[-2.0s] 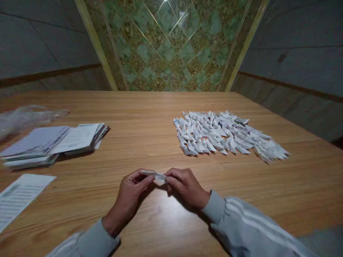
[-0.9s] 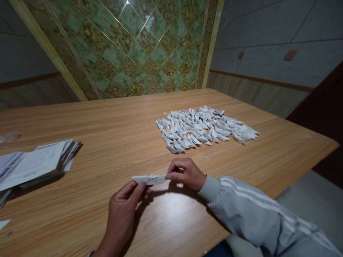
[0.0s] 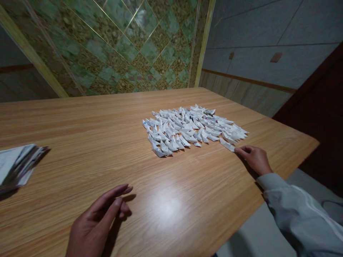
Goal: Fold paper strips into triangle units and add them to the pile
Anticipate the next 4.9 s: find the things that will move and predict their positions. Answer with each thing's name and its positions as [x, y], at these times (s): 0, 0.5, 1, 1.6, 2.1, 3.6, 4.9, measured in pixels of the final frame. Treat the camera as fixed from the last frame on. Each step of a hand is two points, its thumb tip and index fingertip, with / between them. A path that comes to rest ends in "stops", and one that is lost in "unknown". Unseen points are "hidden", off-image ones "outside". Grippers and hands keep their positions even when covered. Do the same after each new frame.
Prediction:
folded paper boat: [227, 146] [226, 141] [226, 140] [220, 137] hidden [225, 142] [225, 142]
printed white paper sheet: [7, 163] [7, 163] [7, 163] [7, 163] [7, 163] outside [138, 206]
left hand: [126, 198]/[126, 188] [125, 202]/[126, 191] [125, 199]/[126, 191] [126, 199]/[129, 193] [124, 200]/[129, 193] outside [147, 237]/[143, 218]
right hand: [236, 149]/[237, 153] [233, 145]/[236, 149] [234, 142]/[240, 147] [215, 138]/[217, 138] [211, 135]/[214, 136] [160, 182]/[166, 187] [153, 207]/[153, 211]

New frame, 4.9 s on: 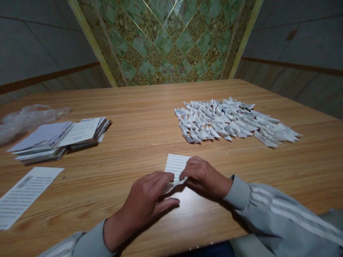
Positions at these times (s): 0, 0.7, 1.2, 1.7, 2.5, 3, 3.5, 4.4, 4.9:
printed white paper sheet: [176, 170] [174, 169] [172, 165] [173, 161] [174, 161] [174, 165] [173, 169] [169, 169] [165, 176]
left hand: [177, 199]/[174, 185] [170, 181]/[169, 160] [168, 181]/[171, 174] [177, 194]/[181, 176] [179, 208]/[184, 178] [173, 212]/[178, 179] [169, 208]/[175, 179] [171, 186]/[174, 179] [178, 199]/[178, 181]
right hand: [182, 180]/[181, 183] [181, 172]/[192, 178] [185, 167]/[192, 171] [187, 167]/[191, 170] [187, 165]/[189, 168] [189, 164]/[189, 155] [187, 196]/[179, 181] [178, 183]/[181, 183] [179, 179]/[179, 182]

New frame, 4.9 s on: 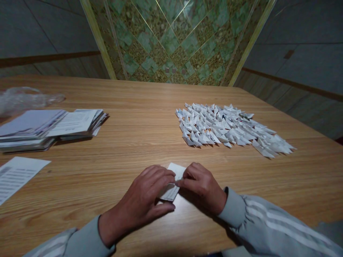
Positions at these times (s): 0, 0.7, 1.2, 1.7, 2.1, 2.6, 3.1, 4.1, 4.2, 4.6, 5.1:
printed white paper sheet: [173, 181] [177, 181] [177, 181] [177, 180] [178, 181] [177, 180] [176, 181] [176, 181] [177, 181] [180, 179] [178, 185]
left hand: [177, 204]/[178, 185] [170, 184]/[171, 182] [170, 180]/[171, 163] [171, 177]/[172, 164] [170, 179]/[170, 177] [170, 195]/[183, 189] [159, 196]/[175, 192] [159, 188]/[169, 187] [164, 188]/[174, 177] [173, 183]/[185, 170] [172, 183]/[172, 188]
right hand: [179, 183]/[177, 186] [185, 187]/[189, 193] [184, 184]/[189, 187] [185, 180]/[189, 186] [186, 181]/[187, 180] [187, 182]/[183, 174] [189, 175]/[185, 172] [191, 165]/[188, 164] [193, 164]/[189, 162] [191, 167]/[186, 166] [191, 177]/[183, 181]

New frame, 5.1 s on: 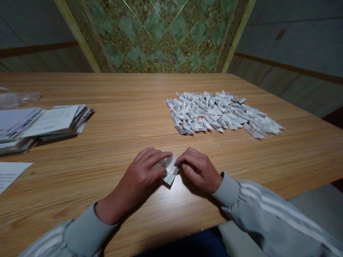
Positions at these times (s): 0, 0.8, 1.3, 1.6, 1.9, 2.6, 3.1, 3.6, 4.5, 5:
printed white paper sheet: [170, 172] [168, 166] [167, 165] [167, 165] [167, 165] [167, 165] [169, 167] [165, 171] stops
left hand: [165, 171]/[165, 176] [164, 176]/[161, 180] [161, 173]/[156, 179] [162, 173]/[156, 178] [162, 172]/[156, 177] [166, 181]/[163, 178] [160, 175]/[160, 179] [161, 195]/[167, 185] [177, 220]/[174, 182] [178, 219]/[171, 182]
right hand: [182, 164]/[175, 168] [179, 173]/[175, 176] [167, 178]/[177, 180] [167, 175]/[176, 179] [167, 176]/[175, 177] [172, 174]/[174, 170] [174, 177]/[172, 172] [173, 181]/[175, 179] [170, 170]/[177, 168] [171, 164]/[178, 161]

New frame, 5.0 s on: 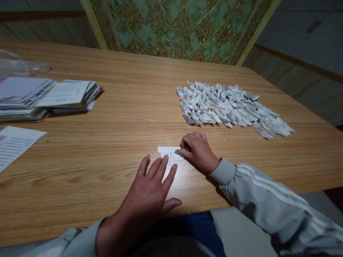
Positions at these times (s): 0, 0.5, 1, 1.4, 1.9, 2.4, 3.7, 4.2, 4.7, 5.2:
left hand: [179, 200]/[175, 167] [180, 199]/[174, 168] [181, 199]/[176, 168] [170, 172]/[173, 168] [164, 167]/[171, 162] [168, 153]/[171, 152] [166, 168]/[173, 164] stops
right hand: [177, 151]/[183, 149] [176, 156]/[183, 151] [177, 159]/[180, 160] [172, 160]/[175, 157] [174, 157]/[175, 157] [173, 162]/[175, 157] [181, 158]/[183, 148] [178, 157]/[181, 147] [176, 152]/[174, 151] [175, 152]/[177, 152]

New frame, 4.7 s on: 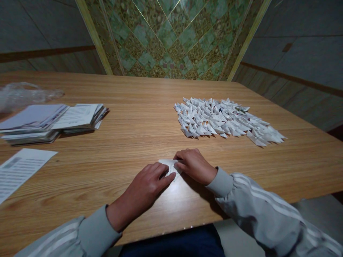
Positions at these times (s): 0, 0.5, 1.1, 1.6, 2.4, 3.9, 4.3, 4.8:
printed white paper sheet: [170, 167] [171, 167] [169, 160] [166, 164] [167, 181] [165, 182] [168, 185] [167, 182]
left hand: [169, 180]/[174, 176] [169, 180]/[174, 177] [162, 166]/[160, 152] [161, 165]/[160, 157] [160, 169]/[161, 174] [154, 177]/[158, 178] [159, 189]/[170, 181] [151, 187]/[156, 178]
right hand: [176, 164]/[175, 163] [175, 165]/[177, 165] [173, 157]/[175, 160] [173, 156]/[170, 153] [170, 189]/[169, 169] [173, 184]/[175, 187] [175, 186]/[172, 186] [182, 197]/[178, 185]

